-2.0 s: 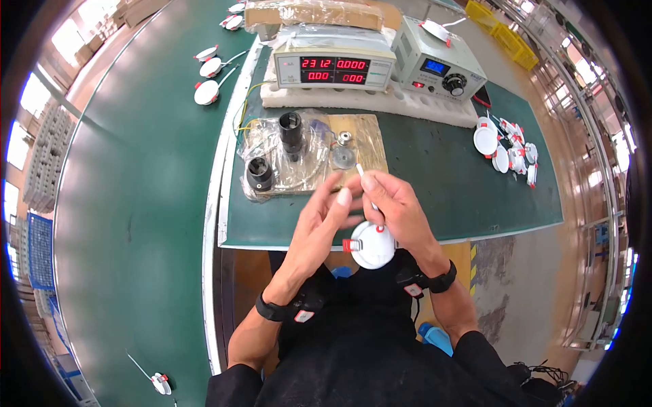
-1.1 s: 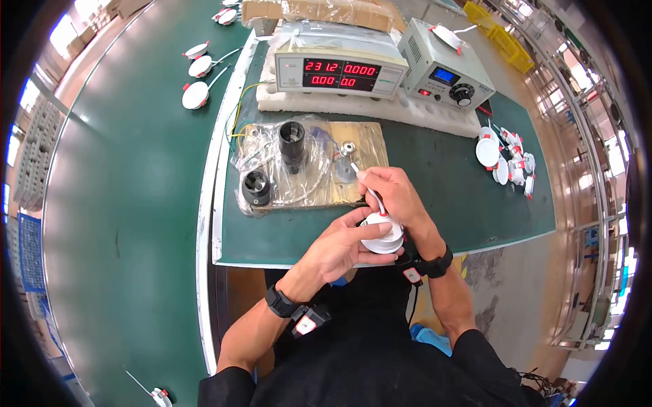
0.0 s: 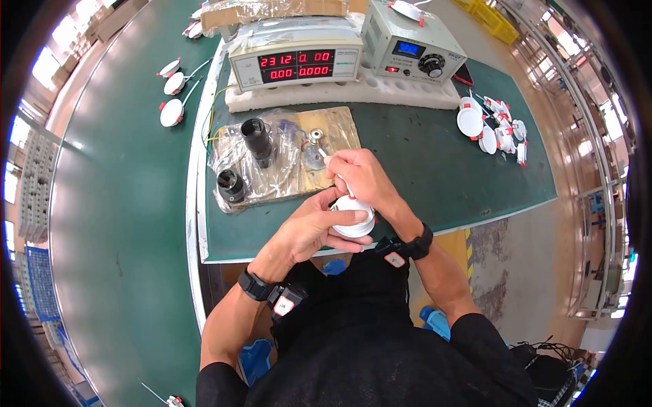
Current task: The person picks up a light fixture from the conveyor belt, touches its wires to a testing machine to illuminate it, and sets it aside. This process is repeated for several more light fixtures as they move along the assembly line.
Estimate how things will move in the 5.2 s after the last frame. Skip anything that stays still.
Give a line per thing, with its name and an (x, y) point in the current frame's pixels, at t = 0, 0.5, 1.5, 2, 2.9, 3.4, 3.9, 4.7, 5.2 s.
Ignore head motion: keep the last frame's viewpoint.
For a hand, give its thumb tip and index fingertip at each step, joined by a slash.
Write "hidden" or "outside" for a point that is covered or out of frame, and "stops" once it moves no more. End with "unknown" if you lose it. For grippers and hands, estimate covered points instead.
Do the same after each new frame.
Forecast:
white round downlight with red clips: (352, 217) (353, 216) (353, 219) (354, 217) (160, 401) stops
white round downlight with red clips: (171, 113) (171, 113) (171, 113) (171, 113) (171, 113) (165, 123) (333, 266) (365, 280) (348, 240)
left hand: (363, 214)/(365, 202) (361, 214)/(368, 201) (349, 202)/(364, 199) (345, 199)/(363, 202) (129, 349)/(125, 352) (176, 130)/(161, 117) (332, 264)/(334, 250) (327, 228)/(343, 212) (355, 244)/(358, 218)
right hand: (332, 164)/(335, 180) (330, 162)/(335, 181) (331, 163)/(335, 180) (331, 165)/(334, 180) (376, 164)/(372, 177) (404, 182)/(398, 193) (341, 224)/(321, 220) (346, 235)/(337, 245) (333, 173)/(324, 186)

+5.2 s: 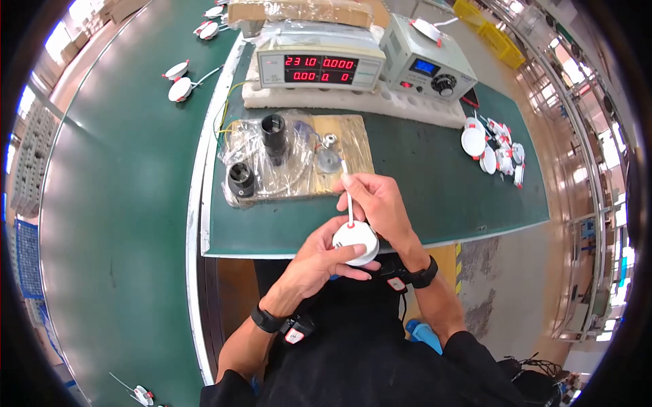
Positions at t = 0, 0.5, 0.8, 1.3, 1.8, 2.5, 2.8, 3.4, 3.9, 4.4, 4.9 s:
white round downlight with red clips: (356, 243) (357, 223) (358, 221) (360, 219) (361, 220) (362, 220) (362, 220) (362, 220) (363, 221) (235, 295) outside
left hand: (364, 246)/(366, 223) (366, 223)/(367, 204) (367, 223)/(372, 205) (373, 220)/(375, 205) (374, 214)/(376, 203) (373, 219)/(375, 203) (372, 219)/(375, 204) (373, 220)/(376, 207) (368, 209)/(376, 208) (241, 267)/(246, 264) (98, 293)/(89, 291)
right hand: (348, 177)/(336, 189) (337, 164)/(339, 184) (340, 164)/(343, 184) (342, 165)/(344, 183) (343, 167)/(344, 182) (343, 166)/(344, 183) (343, 166)/(343, 182) (343, 166)/(344, 184) (343, 167)/(344, 184) (352, 177)/(348, 191) (408, 184)/(400, 198)

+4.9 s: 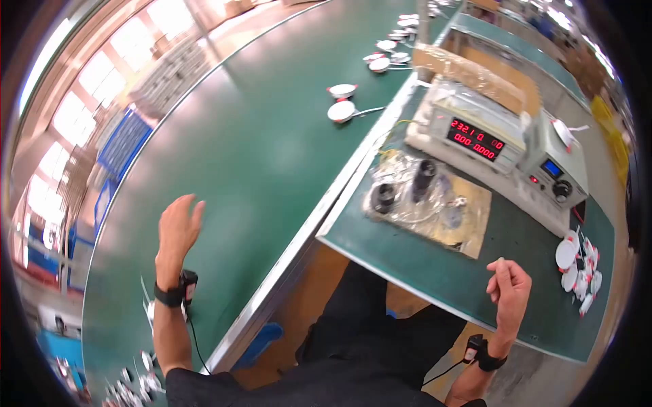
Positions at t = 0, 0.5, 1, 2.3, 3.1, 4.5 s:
white round downlight with red clips: (341, 111) (336, 113) (403, 309) (436, 330) (446, 293) (456, 273)
left hand: (206, 207)/(196, 200) (342, 124)/(342, 110) (409, 311)/(415, 291) (445, 277)/(465, 268) (454, 297)/(464, 278) (471, 271)/(476, 261)
right hand: (502, 261)/(491, 271) (504, 278)/(494, 283) (449, 281)/(443, 259) (456, 285)/(440, 288) (458, 234)/(452, 255) (461, 222)/(458, 239)

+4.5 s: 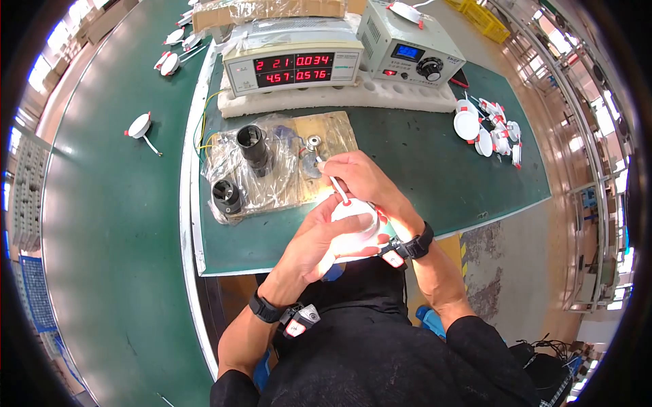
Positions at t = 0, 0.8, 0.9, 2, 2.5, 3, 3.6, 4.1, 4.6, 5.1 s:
left hand: (368, 218)/(368, 200) (364, 225)/(366, 201) (363, 223)/(367, 203) (364, 223)/(369, 204) (367, 221)/(370, 205) (365, 221)/(369, 202) (360, 218)/(369, 207) (365, 221)/(369, 204) (359, 212)/(367, 204) (354, 208)/(365, 205)

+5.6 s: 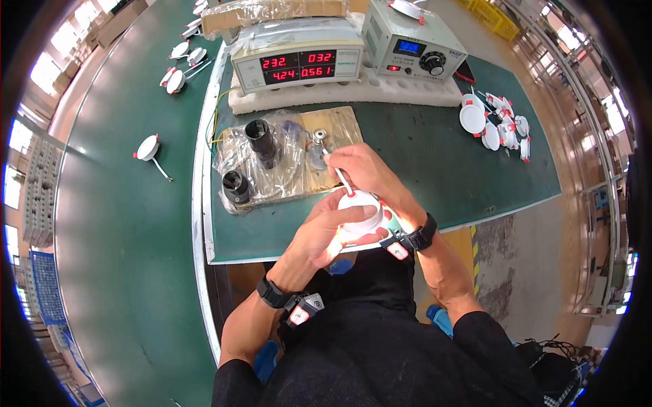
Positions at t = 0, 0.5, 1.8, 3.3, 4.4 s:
white round downlight with red clips: (360, 213) (361, 213) (330, 234) outside hidden
white round downlight with red clips: (148, 149) (148, 149) (148, 149) (152, 240) (375, 283)
left hand: (369, 208)/(374, 197) (372, 208)/(375, 199) (326, 211)/(339, 213) (149, 246)/(145, 225) (316, 233)/(313, 201)
right hand: (331, 160)/(337, 178) (331, 160)/(337, 178) (332, 170)/(340, 180) (355, 237)/(347, 236) (347, 247)/(342, 245)

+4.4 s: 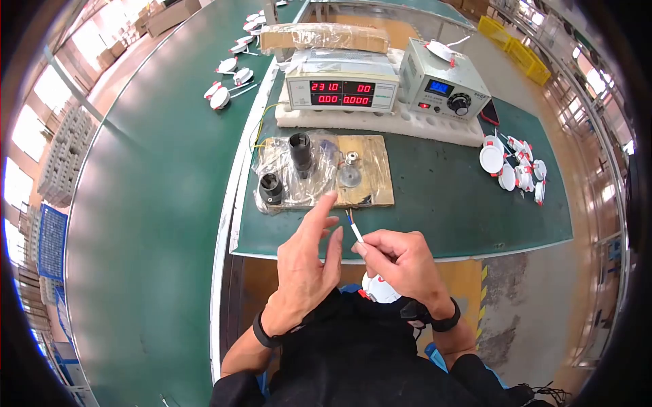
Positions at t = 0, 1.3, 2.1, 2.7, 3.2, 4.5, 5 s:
white round downlight with red clips: (381, 286) (373, 235) (373, 230) (375, 231) (375, 233) (187, 367) hidden
left hand: (338, 233)/(340, 204) (379, 236)/(380, 218) (380, 224)/(385, 211) (386, 222)/(389, 215) (384, 227)/(389, 216) (170, 334)/(163, 340) (218, 124)/(210, 103)
right hand: (362, 250)/(358, 248) (358, 181)/(364, 200) (358, 179)/(362, 196) (359, 180)/(364, 197) (361, 180)/(368, 198) (384, 183)/(380, 201) (407, 187)/(403, 202)

